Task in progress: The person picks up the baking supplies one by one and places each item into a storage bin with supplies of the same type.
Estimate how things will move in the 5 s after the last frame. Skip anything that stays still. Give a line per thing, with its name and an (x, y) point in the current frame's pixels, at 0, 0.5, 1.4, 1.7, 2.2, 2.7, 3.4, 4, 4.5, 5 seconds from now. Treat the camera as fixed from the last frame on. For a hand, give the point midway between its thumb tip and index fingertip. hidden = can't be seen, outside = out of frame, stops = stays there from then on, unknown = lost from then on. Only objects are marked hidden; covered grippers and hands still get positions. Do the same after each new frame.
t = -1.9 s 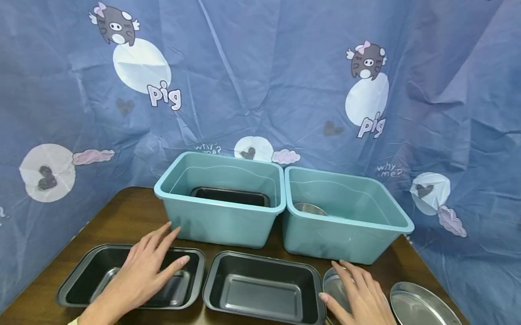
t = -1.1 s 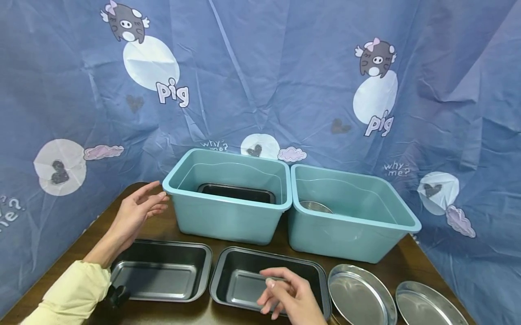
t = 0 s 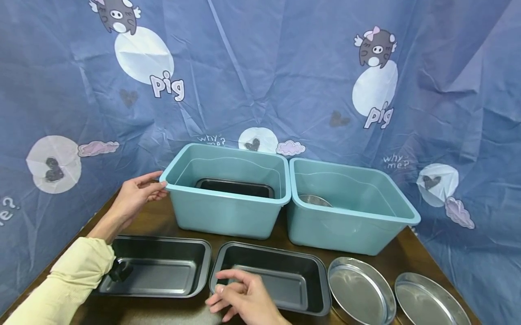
dark metal loaf pan: (149, 266) (149, 266) (149, 266) (149, 266) (149, 266) (149, 268) (155, 269) (167, 259) (181, 251) (191, 247)
right hand: (213, 276) (207, 282) (206, 274) (204, 272) (202, 269) (202, 269) (212, 262) (224, 254) (235, 249) (246, 248)

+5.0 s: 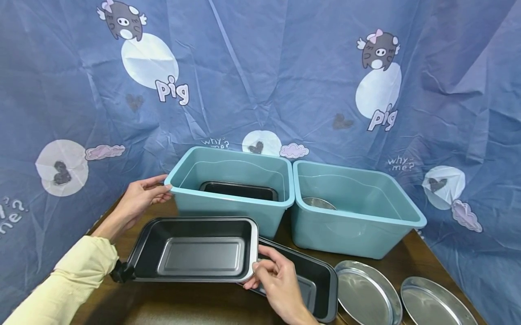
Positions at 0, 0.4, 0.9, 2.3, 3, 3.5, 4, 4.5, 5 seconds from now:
dark metal loaf pan: (195, 249) (204, 246) (211, 243) (232, 216) (241, 196) (245, 187) (244, 180) (242, 174) (243, 170)
right hand: (250, 251) (259, 249) (269, 246) (291, 227) (297, 212) (296, 204) (293, 196) (289, 189) (286, 183)

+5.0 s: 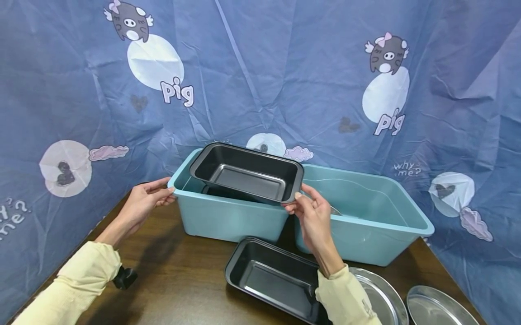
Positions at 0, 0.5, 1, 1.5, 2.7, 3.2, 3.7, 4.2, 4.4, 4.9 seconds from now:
dark metal loaf pan: (247, 173) (247, 173) (246, 174) (247, 182) (241, 194) stops
right hand: (291, 187) (288, 184) (287, 181) (282, 180) (284, 186) (291, 199) (301, 211) (309, 220) (313, 223) (324, 234)

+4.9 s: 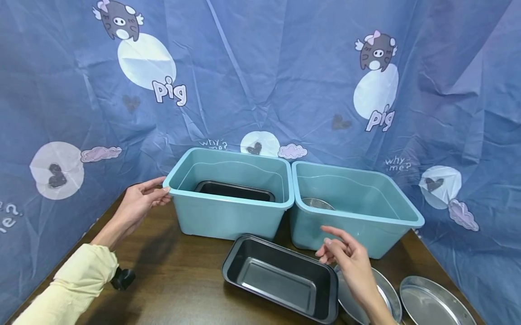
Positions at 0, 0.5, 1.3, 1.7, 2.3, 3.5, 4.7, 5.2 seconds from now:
dark metal loaf pan: (280, 277) (280, 277) (280, 277) (280, 277) (280, 277) (281, 277) (284, 273) (288, 269)
right hand: (318, 229) (327, 241) (334, 261) (338, 273) (338, 285) (327, 297) (334, 281) (337, 277)

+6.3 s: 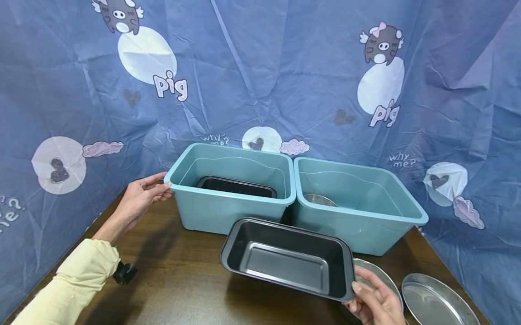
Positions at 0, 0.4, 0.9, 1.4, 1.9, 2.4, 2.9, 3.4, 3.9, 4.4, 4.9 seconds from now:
dark metal loaf pan: (288, 258) (287, 252) (283, 242) (283, 225) (279, 213) (276, 203) (274, 191) (270, 185) (267, 181) (265, 175) (260, 171)
right hand: (344, 268) (344, 263) (343, 254) (343, 238) (337, 227) (333, 216) (329, 206) (324, 198) (318, 193) (313, 187) (307, 181)

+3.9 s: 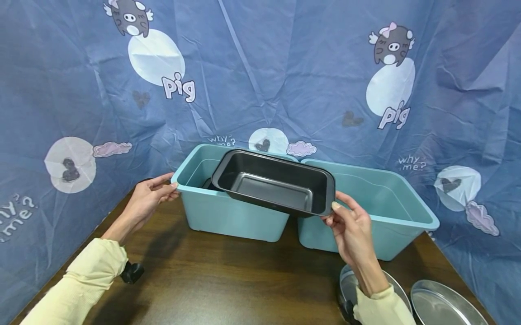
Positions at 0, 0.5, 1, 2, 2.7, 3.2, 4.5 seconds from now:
dark metal loaf pan: (274, 182) (271, 177) (267, 173) (259, 172) (259, 183) (242, 189) (242, 189)
right hand: (325, 196) (320, 189) (314, 183) (299, 174) (283, 176) (289, 176) (312, 191)

